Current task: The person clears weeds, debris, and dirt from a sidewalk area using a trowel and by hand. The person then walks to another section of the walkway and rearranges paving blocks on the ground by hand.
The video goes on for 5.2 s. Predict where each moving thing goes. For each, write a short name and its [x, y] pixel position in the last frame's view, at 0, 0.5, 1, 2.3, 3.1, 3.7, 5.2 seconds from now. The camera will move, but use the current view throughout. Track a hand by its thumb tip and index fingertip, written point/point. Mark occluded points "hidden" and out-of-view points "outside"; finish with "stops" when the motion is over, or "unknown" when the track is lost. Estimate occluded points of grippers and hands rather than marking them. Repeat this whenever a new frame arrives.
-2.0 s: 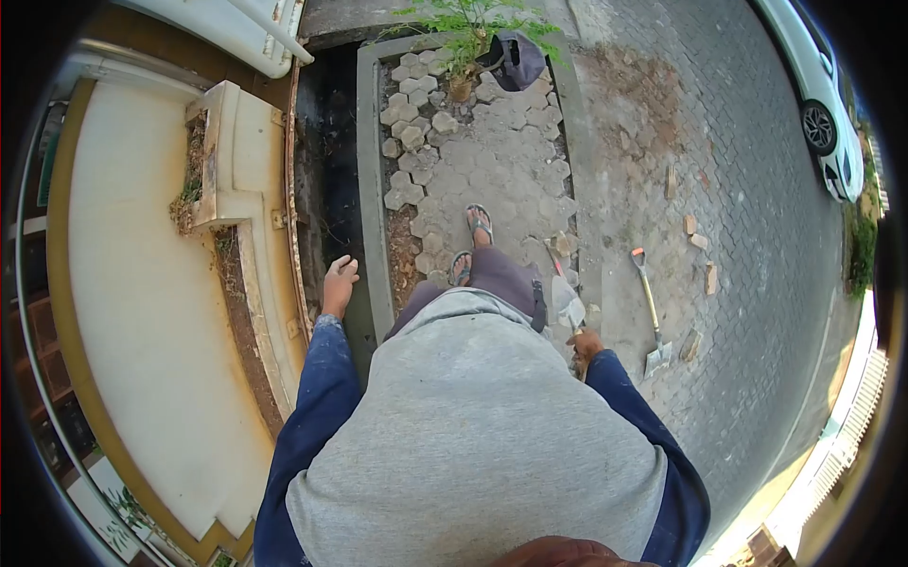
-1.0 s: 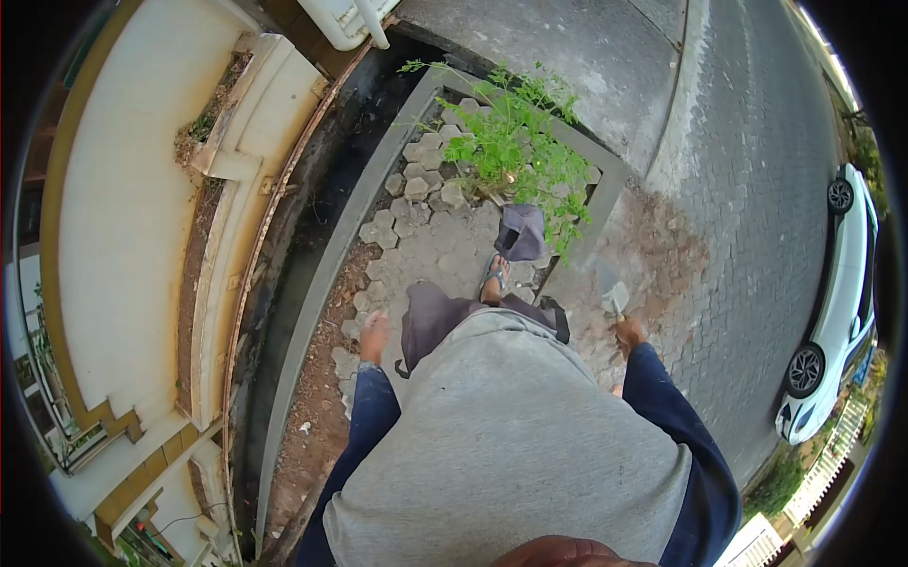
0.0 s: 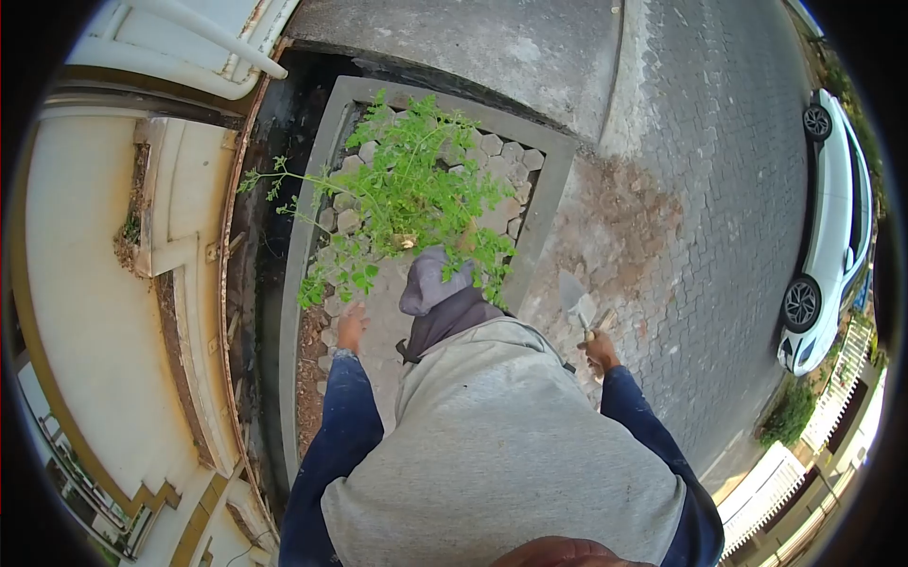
pointed steel trowel with wooden handle: [579, 306] [603, 197] [603, 136] [521, 51] [261, 380] [354, 286] [272, 460]
left hand: [360, 303]/[356, 301] [398, 269]/[409, 277] [409, 272]/[410, 278] [483, 302]/[473, 309] [552, 378]/[549, 375] [546, 373]/[534, 382] [382, 523]/[388, 516]
right hand: [579, 346]/[583, 340] [604, 236]/[608, 230] [615, 162]/[617, 159] [543, 66]/[542, 62] [293, 353]/[278, 349] [366, 264]/[367, 269] [280, 457]/[277, 454]

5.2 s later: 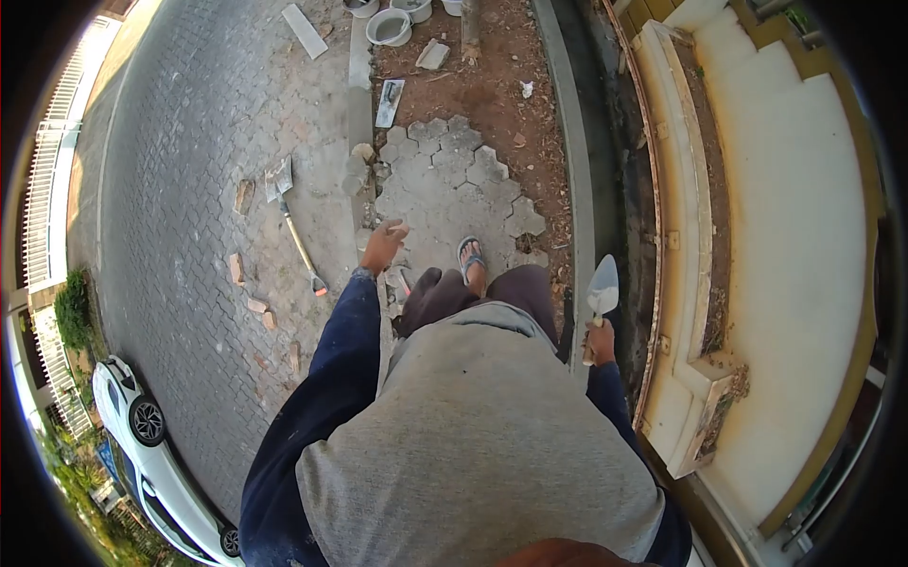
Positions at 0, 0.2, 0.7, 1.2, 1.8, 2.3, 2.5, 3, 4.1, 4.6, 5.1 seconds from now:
pointed steel trowel with wooden handle: [603, 295] [597, 255] [620, 202] [570, 85] [581, 151] [574, 147] [589, 169] [466, 76] [412, 76] [410, 17] [353, 35]
left hand: [404, 227]/[400, 222] [412, 213]/[405, 209] [396, 251]/[394, 253] [414, 261]/[415, 266] [393, 252]/[390, 256] [408, 255]/[407, 258] [400, 268]/[398, 271] [427, 314]/[431, 318] [346, 242]/[354, 248] [339, 149]/[343, 160] [314, 152]/[324, 157]
right hand: [588, 322]/[591, 322] [592, 289]/[596, 290] [626, 225]/[631, 227] [587, 111]/[592, 111] [599, 169]/[603, 167] [594, 167]/[599, 165] [603, 183]/[607, 180] [490, 90]/[495, 88] [436, 76]/[439, 75] [426, 19]/[431, 18] [369, 33]/[374, 30]

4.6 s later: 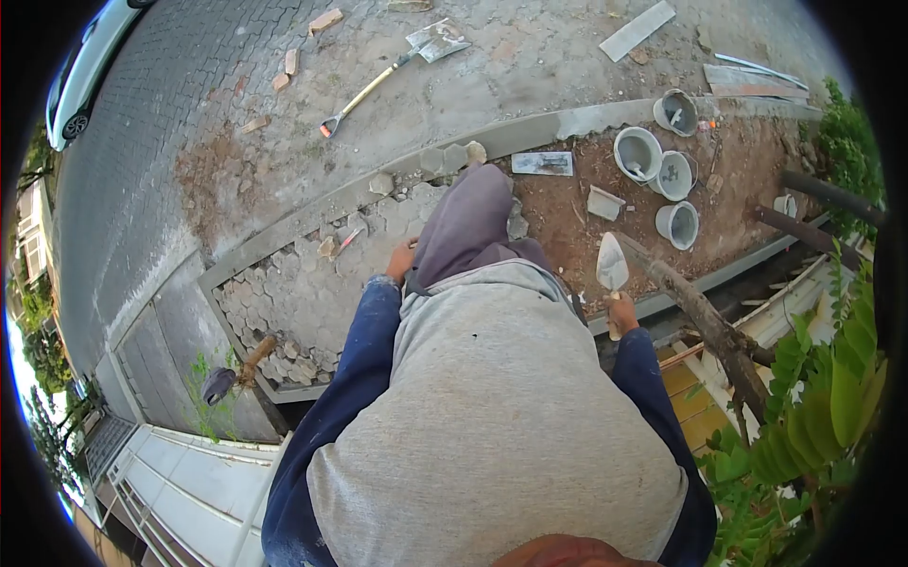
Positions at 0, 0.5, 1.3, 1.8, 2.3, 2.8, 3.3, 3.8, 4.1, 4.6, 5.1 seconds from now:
pointed steel trowel with wooden handle: [613, 271] [609, 167] [596, 42] outside outside outside outside outside outside [220, 4] [171, 70]
left hand: [427, 244]/[421, 238] [436, 170]/[436, 176] outside outside/[461, 3] outside outside outside outside outside outside [228, 15]/[238, 17]
right hand: [605, 295]/[608, 297] [606, 198]/[612, 199] [601, 60]/[601, 60] outside outside outside outside outside outside outside [175, 58]/[174, 61]

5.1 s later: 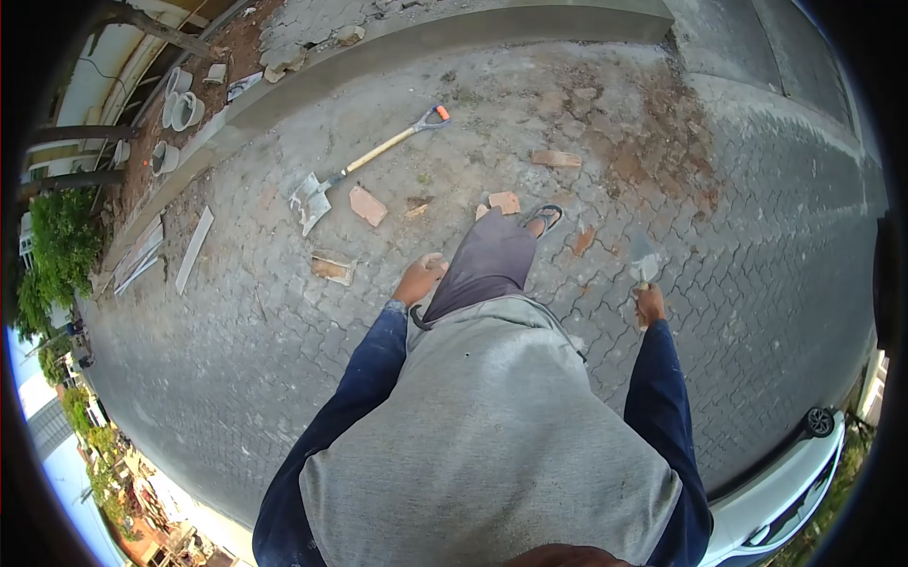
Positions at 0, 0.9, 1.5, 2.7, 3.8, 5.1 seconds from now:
pointed steel trowel with wooden handle: [645, 265] [582, 220] [530, 130] [552, 78] [330, 93] [379, 151]
left hand: [441, 265]/[435, 257] [417, 343]/[409, 339] [341, 229]/[337, 228] [519, 297]/[515, 302] [427, 274]/[430, 278] [303, 333]/[305, 327]
right hand: [633, 290]/[639, 287] [592, 242]/[596, 242] [554, 152]/[556, 147] [585, 88]/[586, 85] [357, 90]/[362, 85] [386, 172]/[393, 173]

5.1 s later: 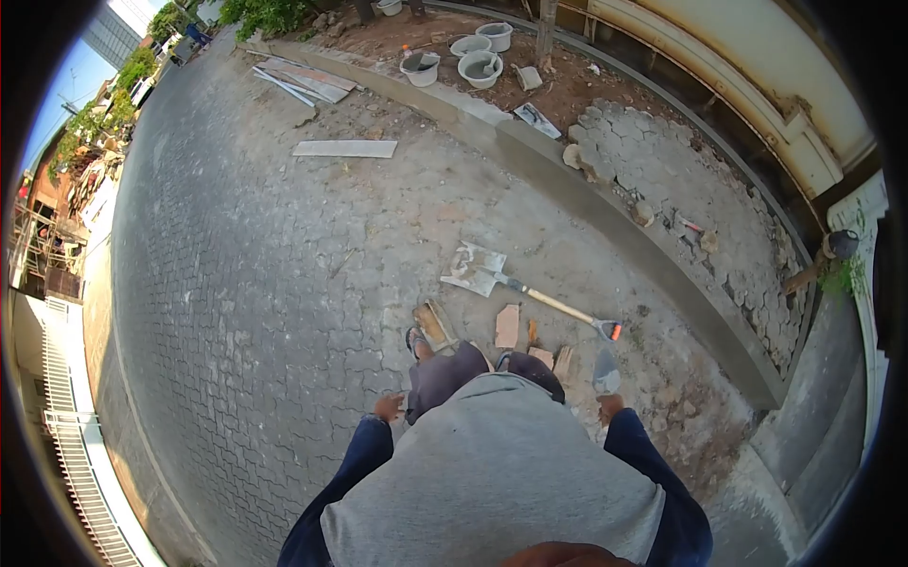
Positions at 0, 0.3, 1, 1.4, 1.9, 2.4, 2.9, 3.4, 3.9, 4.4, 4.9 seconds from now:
pointed steel trowel with wooden handle: [606, 380] [587, 372] [510, 320] [496, 352] [466, 317] [448, 298] [418, 262] [396, 170] [364, 150] [363, 112] [395, 53]
left hand: [405, 402]/[405, 393] [374, 393]/[370, 389] [367, 410]/[365, 403] [308, 338]/[308, 334] [309, 338]/[312, 333] [307, 374]/[311, 368] [310, 321]/[314, 318] [272, 239]/[276, 246] [273, 201]/[279, 204] [278, 119]/[278, 128] [318, 89]/[318, 96]
right hand: [594, 397]/[597, 404] [590, 394]/[590, 393] [514, 347]/[522, 347] [489, 374]/[489, 378] [455, 341]/[462, 346] [443, 322]/[452, 328] [418, 283]/[427, 287] [394, 184]/[402, 181] [365, 161]/[372, 161] [360, 119]/[365, 122] [385, 64]/[391, 65]

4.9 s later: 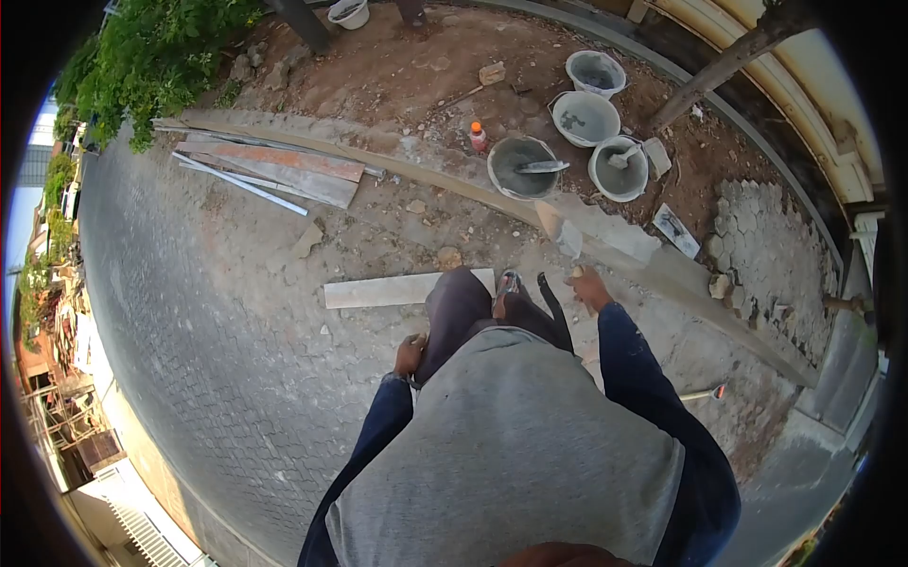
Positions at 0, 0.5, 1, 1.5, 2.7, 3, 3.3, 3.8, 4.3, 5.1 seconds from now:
pointed steel trowel with wooden handle: [565, 238] [597, 379] [516, 362] [546, 336] [519, 350] [551, 348] [591, 380] [641, 402] [704, 377] [754, 396]
bucket of dark mortar: [522, 167] [522, 167] [522, 167] [522, 167] [522, 167] [522, 173] [510, 190] [536, 238] [619, 241] [759, 238]
small square-bladed finishing trowel: [543, 167] [543, 167] [543, 167] [543, 167] [535, 155] [524, 139] [511, 154] hidden hidden [766, 212]
left hand: [424, 334]/[422, 335] [492, 199]/[486, 196] [538, 221]/[543, 210] [547, 215]/[552, 201] [560, 177]/[551, 163] [537, 155]/[532, 156] [530, 171]/[526, 173] [565, 243]/[562, 240] [650, 229]/[645, 232] [787, 230]/[783, 231]
right hand: [567, 284]/[574, 279] [565, 392]/[569, 397] [484, 380]/[486, 390] [511, 346]/[511, 362] [485, 362]/[486, 371] [518, 362]/[520, 371] [563, 393]/[564, 396] [613, 411]/[616, 414] [684, 393]/[686, 397] [748, 409]/[747, 411]

